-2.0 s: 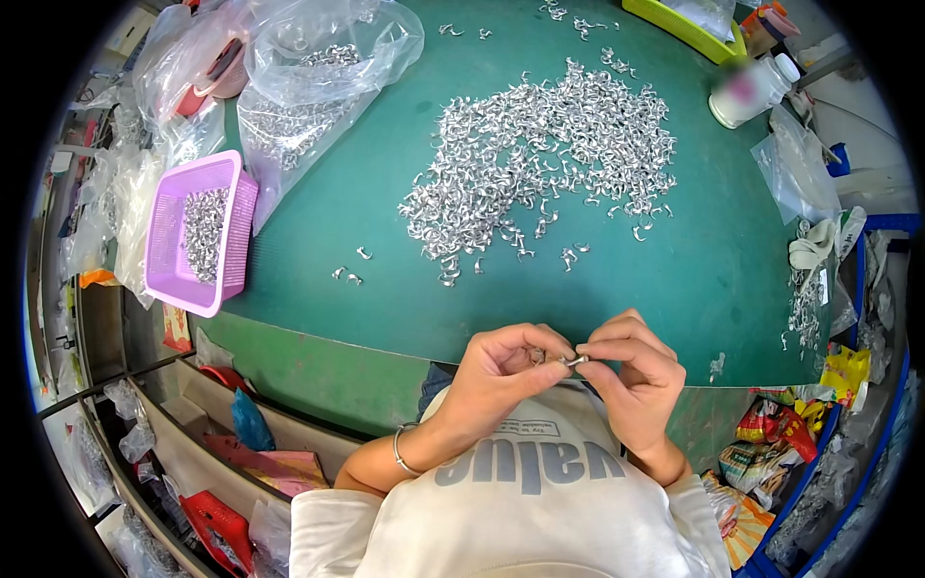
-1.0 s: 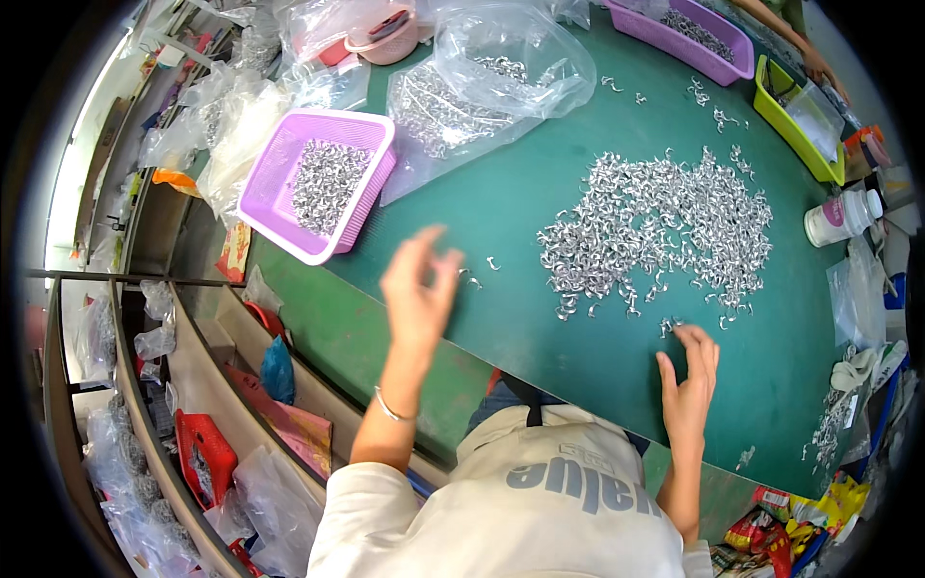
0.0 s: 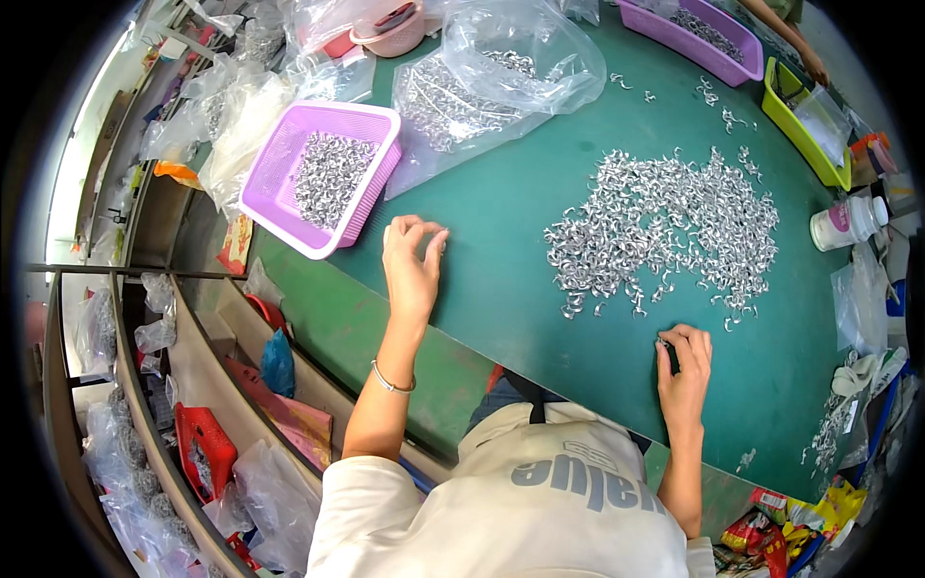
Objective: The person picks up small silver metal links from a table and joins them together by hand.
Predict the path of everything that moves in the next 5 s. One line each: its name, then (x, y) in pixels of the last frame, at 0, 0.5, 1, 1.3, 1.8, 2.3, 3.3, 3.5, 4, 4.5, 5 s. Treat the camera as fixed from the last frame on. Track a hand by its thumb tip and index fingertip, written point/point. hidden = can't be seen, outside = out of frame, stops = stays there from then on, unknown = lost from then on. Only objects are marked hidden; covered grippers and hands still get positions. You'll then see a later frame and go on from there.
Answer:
small silver metal link: (662, 341) (656, 378) (644, 395) (644, 403) (611, 378) hidden hidden hidden hidden hidden hidden
small silver metal link: hidden (666, 342) (666, 342) (666, 342) (666, 342) (671, 338) (665, 390) (668, 392) (633, 367) hidden hidden
small silver metal link: hidden hidden hidden hidden hidden hidden (670, 341) (670, 341) (658, 339) (654, 380) (656, 394)
left hand: (441, 238)/(434, 232) (605, 375)/(615, 355) (631, 402)/(642, 383) (629, 411)/(643, 391) (609, 371)/(614, 374) (606, 355)/(595, 377) (641, 382)/(651, 382) (642, 390)/(654, 385) (619, 352)/(622, 364) (644, 384)/(649, 373) (644, 403)/(648, 392)
right hand: (662, 344)/(666, 335) (658, 385)/(662, 371) (644, 406)/(653, 387) (644, 411)/(653, 396) (675, 361)/(683, 341) (670, 349)/(674, 342) (655, 392)/(661, 383) (661, 391)/(660, 388) (657, 351)/(671, 341) (654, 386)/(662, 369) (653, 403)/(660, 387)

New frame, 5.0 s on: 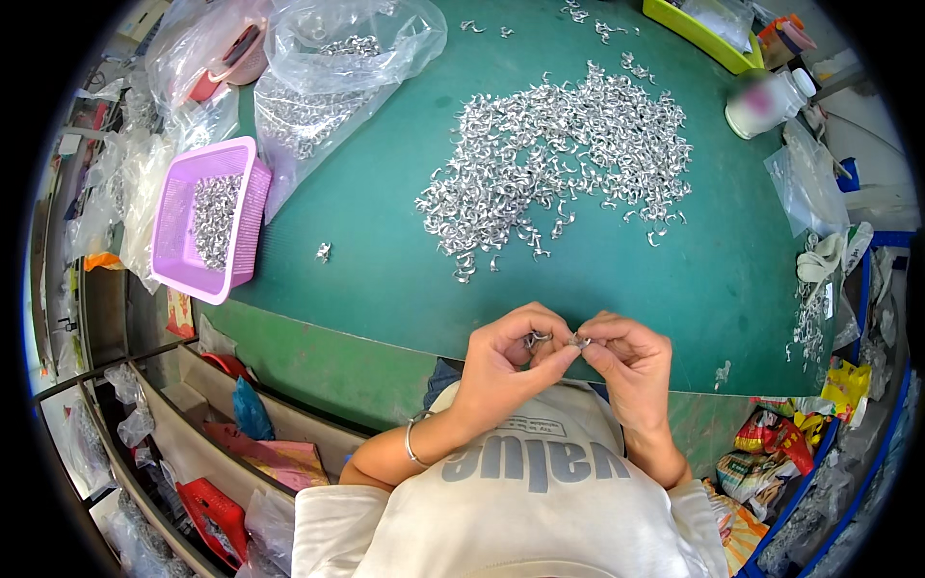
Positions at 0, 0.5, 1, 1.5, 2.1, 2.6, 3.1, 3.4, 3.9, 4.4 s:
small silver metal link: (580, 341) (546, 336) hidden hidden hidden hidden hidden hidden hidden hidden
small silver metal link: hidden hidden (556, 284) (565, 328) (569, 339) (568, 345) hidden hidden hidden hidden
small silver metal link: hidden hidden hidden hidden hidden hidden hidden (549, 246) (561, 317) (568, 337)
handful of silver metal links: (535, 340) (538, 339) (502, 316) (507, 334) (522, 344) (518, 335) (514, 326) (506, 320) (504, 325) (501, 344)
left hand: (569, 354)/(569, 342) (542, 330)/(547, 336) (536, 305)/(536, 289) (556, 336)/(555, 324) (559, 342)/(564, 342) (561, 357)/(560, 341) (520, 306)/(535, 298) (515, 299)/(529, 286) (551, 326)/(550, 313) (552, 348)/(549, 337)
right hand: (583, 350)/(583, 332) (577, 327)/(579, 304) (564, 283)/(565, 282) (571, 335)/(567, 316) (573, 345)/(573, 332) (571, 346)/(565, 332) (576, 270)/(577, 242) (553, 258)/(555, 246) (564, 325)/(565, 304) (572, 343)/(565, 322)

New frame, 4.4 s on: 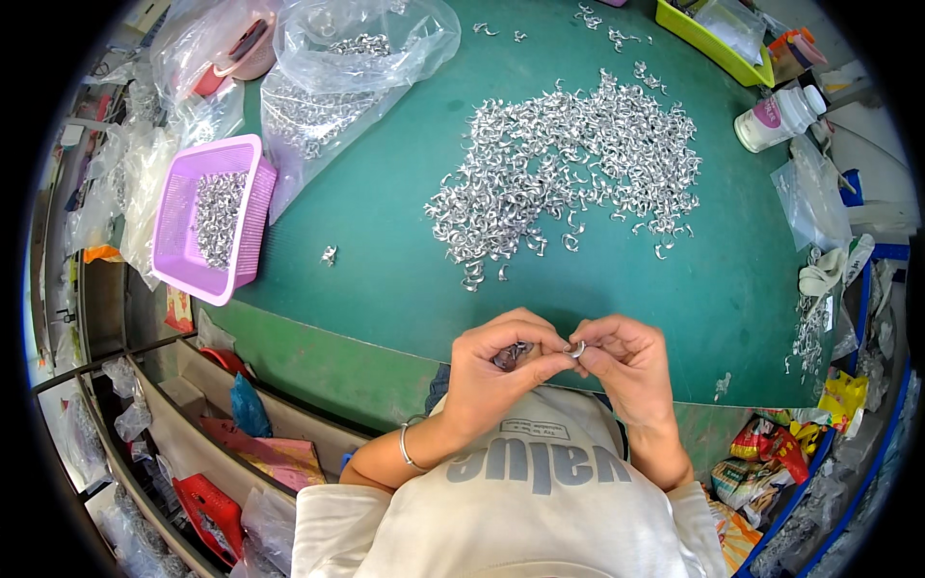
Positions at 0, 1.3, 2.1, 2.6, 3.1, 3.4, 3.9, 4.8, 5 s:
small silver metal link: hidden (571, 313) (578, 337) hidden hidden hidden hidden hidden hidden
small silver metal link: hidden (571, 242) (571, 242) (573, 240) (586, 249) (570, 285) (579, 321) (580, 330) (580, 330)
handful of silver metal links: (510, 355) (525, 313) (525, 321) (525, 326) (530, 325) (523, 309) (525, 328) stops
left hand: (560, 360)/(558, 350) (557, 317)/(562, 306) (556, 328)/(568, 339) (540, 298)/(554, 293) (540, 289)/(559, 293) (549, 296)/(561, 296) (567, 324)/(568, 319) (569, 336)/(573, 326) (567, 335)/(570, 328)
right hand: (580, 355)/(574, 335) (579, 317)/(586, 298) (577, 342)/(581, 337) (581, 255)/(584, 247) (583, 261)/(592, 246) (577, 291)/(578, 273) (580, 329)/(583, 309) (580, 343)/(586, 327) (579, 344)/(585, 328)

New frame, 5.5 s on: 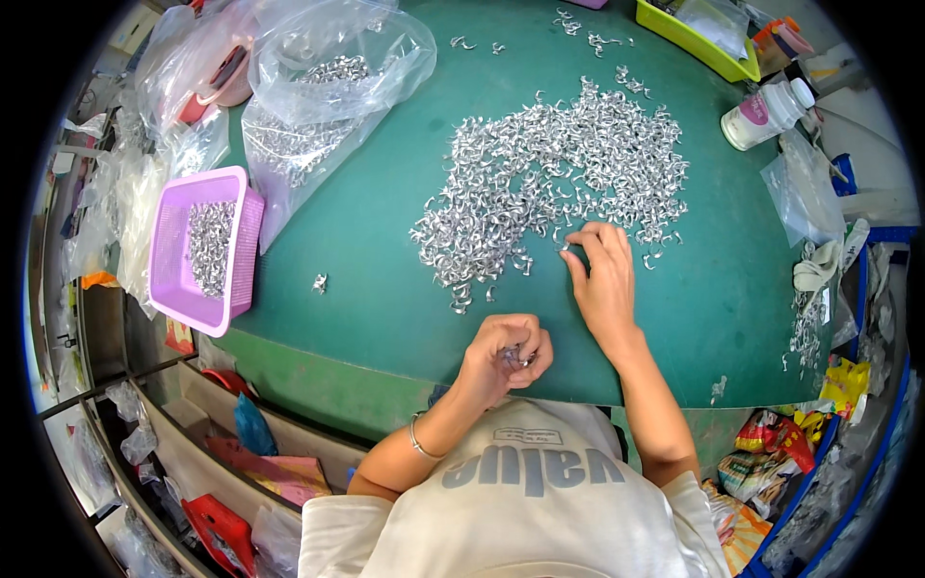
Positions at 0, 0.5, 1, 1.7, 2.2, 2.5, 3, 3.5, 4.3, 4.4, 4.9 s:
small silver metal link: hidden (579, 214) (584, 288) (565, 332) hidden hidden hidden hidden hidden hidden hidden
small silver metal link: hidden hidden hidden hidden hidden hidden hidden hidden (632, 306) (627, 326) (616, 361)
handful of silver metal links: (510, 357) (535, 325) (526, 313) (543, 344) (531, 331) (524, 348) (542, 332) (548, 339) (549, 338) (557, 343) (556, 364)
small cluster of silver metal links: hidden hidden hidden (645, 244) (603, 271) (601, 293) stops
left hand: (522, 330)/(528, 350) (548, 318)/(565, 309) (559, 310)/(562, 293) (554, 322)/(564, 326) (542, 307)/(556, 313) (542, 305)/(560, 307) (560, 318)/(573, 310) (564, 313)/(581, 313) (585, 339)/(588, 323) (599, 350)/(599, 324) (598, 365)/(603, 351)
right hand: (574, 255)/(579, 241) (584, 228)/(588, 210) (598, 289)/(584, 282) (615, 306)/(621, 286) (585, 327)/(590, 286) (642, 295)/(646, 284) (644, 241)/(654, 225) (660, 271)/(666, 256) (636, 312)/(637, 298) (631, 328)/(629, 314) (609, 369)/(626, 353)

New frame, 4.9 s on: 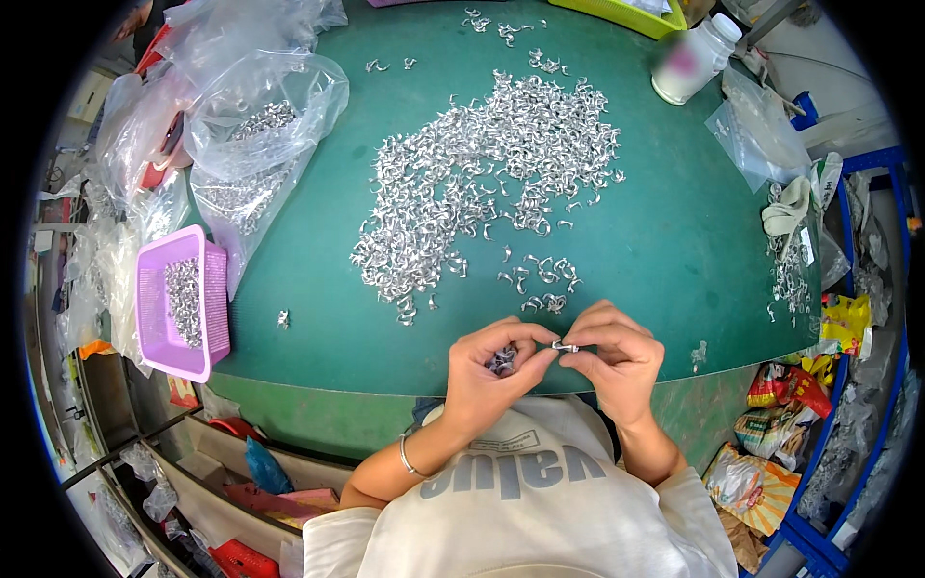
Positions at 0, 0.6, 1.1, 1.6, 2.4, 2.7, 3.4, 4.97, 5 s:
small silver metal link: (564, 347) (499, 356) hidden hidden hidden hidden hidden hidden hidden
small silver metal link: hidden hidden hidden hidden (534, 370) (545, 371) (421, 315) hidden hidden
handful of silver metal links: (502, 360) (491, 359) hidden hidden (480, 378) (491, 380) (385, 345) hidden hidden
left hand: (547, 354)/(548, 339) (501, 338)/(515, 341) (488, 294)/(505, 293) (478, 297)/(496, 288) (526, 380)/(523, 360) (538, 379)/(537, 369) (415, 322)/(415, 318) (461, 438)/(461, 429) (460, 438)/(460, 430)
right hand: (558, 357)/(570, 337) (585, 303)/(588, 289) (558, 288)/(561, 278) (556, 277)/(557, 267) (543, 368)/(540, 360) (551, 370)/(547, 365) (588, 325)/(589, 304) (606, 429)/(607, 412) (607, 429)/(608, 413)

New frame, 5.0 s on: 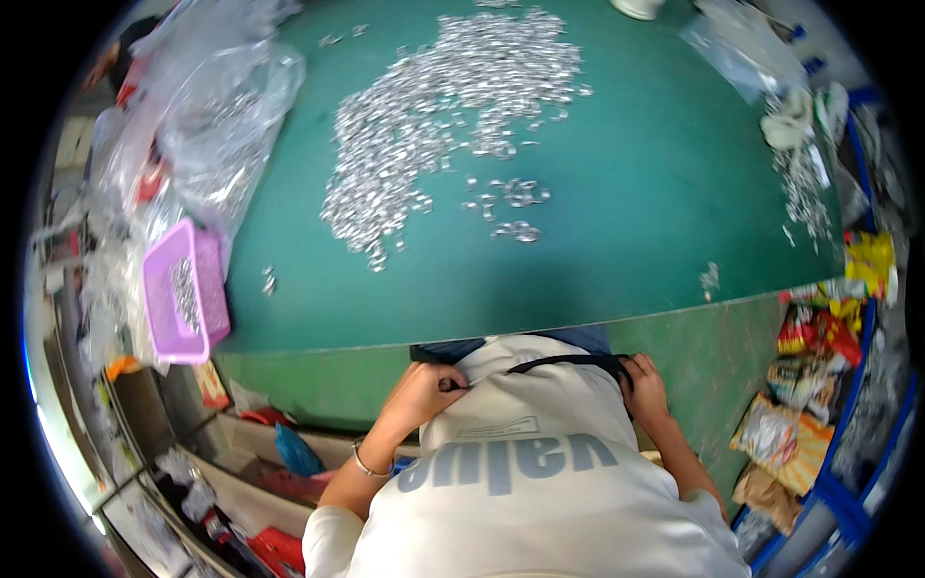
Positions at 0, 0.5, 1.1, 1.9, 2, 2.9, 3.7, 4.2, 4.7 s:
handful of silver metal links: hidden (421, 382) (396, 309) (221, 108) (231, 100) hidden hidden hidden hidden
left hand: (460, 393)/(460, 384) (405, 348)/(438, 338) (387, 281)/(400, 256) (196, 105)/(214, 100) (193, 93)/(208, 94) (463, 448)/(451, 430) (449, 456)/(439, 431) (445, 453)/(435, 440) (445, 445)/(434, 432)
right hand: (624, 378)/(623, 360) (600, 385)/(591, 376) (551, 262)/(528, 245) (575, 274)/(566, 268) (575, 274)/(567, 267) (498, 400)/(487, 383) (618, 366)/(620, 361) (610, 361)/(614, 369) (588, 355)/(595, 360)

